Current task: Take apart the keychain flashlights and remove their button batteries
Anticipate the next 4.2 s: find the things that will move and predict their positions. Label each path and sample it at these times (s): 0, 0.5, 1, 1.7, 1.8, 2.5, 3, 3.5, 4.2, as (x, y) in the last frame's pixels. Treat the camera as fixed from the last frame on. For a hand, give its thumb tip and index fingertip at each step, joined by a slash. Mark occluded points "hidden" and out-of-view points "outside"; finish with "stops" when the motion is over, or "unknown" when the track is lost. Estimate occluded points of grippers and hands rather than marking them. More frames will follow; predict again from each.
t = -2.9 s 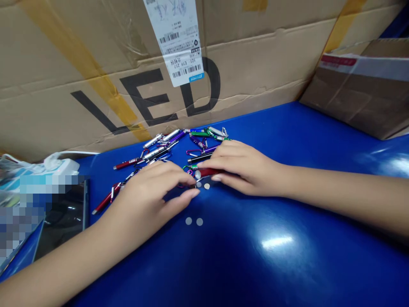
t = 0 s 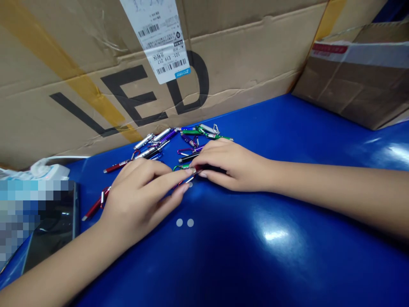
red flashlight body: (202, 169) (200, 171) (199, 162) (196, 168) (196, 169) (199, 169) (203, 148) (206, 158) (206, 162)
silver button battery: (191, 175) (191, 175) (194, 163) (192, 170) (191, 171) hidden hidden hidden hidden
silver button battery: hidden hidden hidden hidden hidden hidden (208, 176) (201, 170) (190, 161)
left hand: (181, 185)/(190, 173) (182, 188)/(194, 181) (186, 186)/(192, 181) (185, 183)/(188, 188) (185, 185)/(188, 188) (186, 174)/(188, 172) (188, 172)/(193, 167) (209, 180)/(211, 179) (185, 166)/(192, 164)
right hand: (201, 172)/(191, 171) (200, 175)/(191, 173) (202, 167)/(193, 163) (200, 171)/(192, 169) (201, 171)/(192, 169) (201, 173)/(192, 171) (207, 151)/(199, 146) (209, 160)/(200, 157) (205, 167)/(195, 163)

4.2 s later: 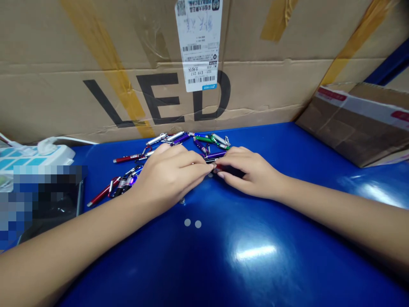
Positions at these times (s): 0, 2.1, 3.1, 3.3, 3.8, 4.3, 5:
red flashlight body: (220, 169) (218, 179) (216, 183) (215, 182) (221, 181) (214, 183) (219, 185)
right hand: (220, 173)/(210, 168) (217, 184)/(210, 183) (212, 187)/(221, 191) (212, 186)/(216, 185) (211, 186)/(217, 187) (212, 177)/(218, 195) (212, 173)/(224, 200)

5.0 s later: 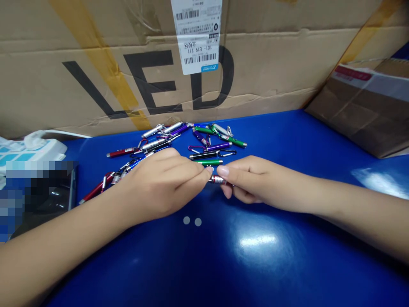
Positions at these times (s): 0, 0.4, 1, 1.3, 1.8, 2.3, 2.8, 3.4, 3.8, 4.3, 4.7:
red flashlight body: (221, 181) (221, 173) (227, 190) (224, 174) (221, 172) (231, 184) (228, 182) (222, 180) (224, 169) (214, 168) (215, 162)
flashlight end cap with red carabiner: (210, 178) (210, 170) (211, 170) (211, 171) (209, 170) (210, 174) (211, 178) (204, 174) (200, 172) (202, 170) (199, 172)
left hand: (204, 178)/(205, 180) (207, 178)/(212, 171) (194, 198)/(209, 193) (212, 174)/(219, 168) (208, 173)/(218, 175) unknown
right hand: (212, 168)/(226, 197) (216, 159)/(224, 190) (211, 174)/(230, 207) (219, 160)/(227, 193) (217, 162)/(230, 190) (217, 161)/(229, 200) (217, 164)/(230, 199) (217, 169)/(225, 195) (212, 174)/(217, 171) (214, 167)/(223, 182) (219, 172)/(224, 164)

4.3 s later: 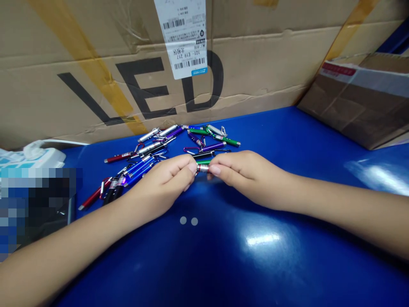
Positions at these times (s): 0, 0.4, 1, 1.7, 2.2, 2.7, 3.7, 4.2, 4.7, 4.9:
red flashlight body: (206, 168) (207, 162) (205, 165) (206, 166) (205, 165) (209, 166) (211, 153) (226, 134) (217, 159) (215, 161)
flashlight end cap with red carabiner: (195, 171) (193, 173) (191, 175) (193, 174) (193, 174) (194, 174) (193, 153) (200, 164) (203, 179) (203, 182)
left hand: (196, 164)/(188, 184) (188, 165)/(183, 177) (191, 157)/(182, 179) (191, 158)/(180, 178) (191, 160)/(182, 179) (191, 160)/(183, 179) (191, 161)/(186, 162) (199, 167)/(200, 170) (202, 182)/(197, 179) (202, 181)/(193, 188)
right hand: (206, 167)/(217, 181) (211, 172)/(217, 164) (210, 166)/(221, 179) (208, 160)/(213, 181) (208, 165)/(222, 177) (210, 156)/(214, 178) (215, 151)/(221, 164) (222, 140)/(227, 151) (209, 168)/(217, 177) (207, 170)/(220, 181)

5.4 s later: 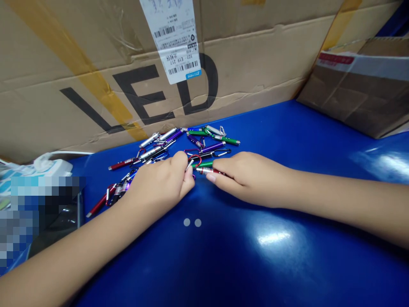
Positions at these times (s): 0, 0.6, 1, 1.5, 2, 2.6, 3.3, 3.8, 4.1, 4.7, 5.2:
flashlight end cap with red carabiner: (194, 161) (194, 161) (195, 160) (192, 162) (197, 183) (194, 184) (194, 181) (193, 181) (193, 180) hidden hidden
green flashlight body: (230, 140) (230, 140) (230, 140) (230, 140) (230, 140) (230, 140) (231, 140) (230, 136) (227, 120) (196, 182) (201, 184)
flashlight end cap with green carabiner: hidden hidden hidden hidden hidden hidden hidden hidden (217, 116) (191, 197) (181, 192)
left hand: (185, 167)/(180, 171) (187, 168)/(179, 171) (189, 166)/(180, 170) (186, 168)/(179, 172) (197, 185)/(186, 186) (196, 185)/(183, 183) (191, 184)/(185, 185) (190, 183)/(185, 186) (191, 182)/(186, 185) (192, 189)/(185, 183) (194, 193)/(197, 190)
right hand: (206, 172)/(224, 181) (205, 173)/(218, 183) (205, 171)/(217, 182) (206, 165)/(220, 177) (216, 177)/(225, 175) (215, 179)/(221, 174) (223, 142)/(224, 145) (225, 136)/(229, 139) (230, 117)/(232, 127) (210, 177)/(200, 174) (205, 169)/(207, 182)

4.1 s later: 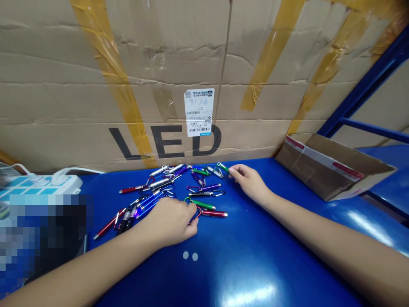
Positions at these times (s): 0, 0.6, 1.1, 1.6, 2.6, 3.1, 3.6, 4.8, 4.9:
green flashlight body: (226, 170) (203, 220) (210, 223) (209, 246) (211, 253) (204, 243) (201, 229) (206, 229) (205, 230)
flashlight end cap with green carabiner: (219, 165) (197, 231) (191, 226) (183, 273) (196, 253) (187, 239) (179, 228) (186, 246) (186, 246)
left hand: (194, 216)/(188, 218) (195, 223)/(189, 216) (202, 228)/(203, 226) (203, 252)/(192, 249) (200, 257)/(195, 254) unknown
right hand: (229, 168)/(229, 174) (213, 217)/(205, 213) (214, 213)/(212, 221) (218, 231)/(232, 259) (215, 262)/(215, 263) (204, 254)/(200, 239) (201, 237)/(197, 233) (209, 233)/(206, 223) (212, 233)/(208, 223)

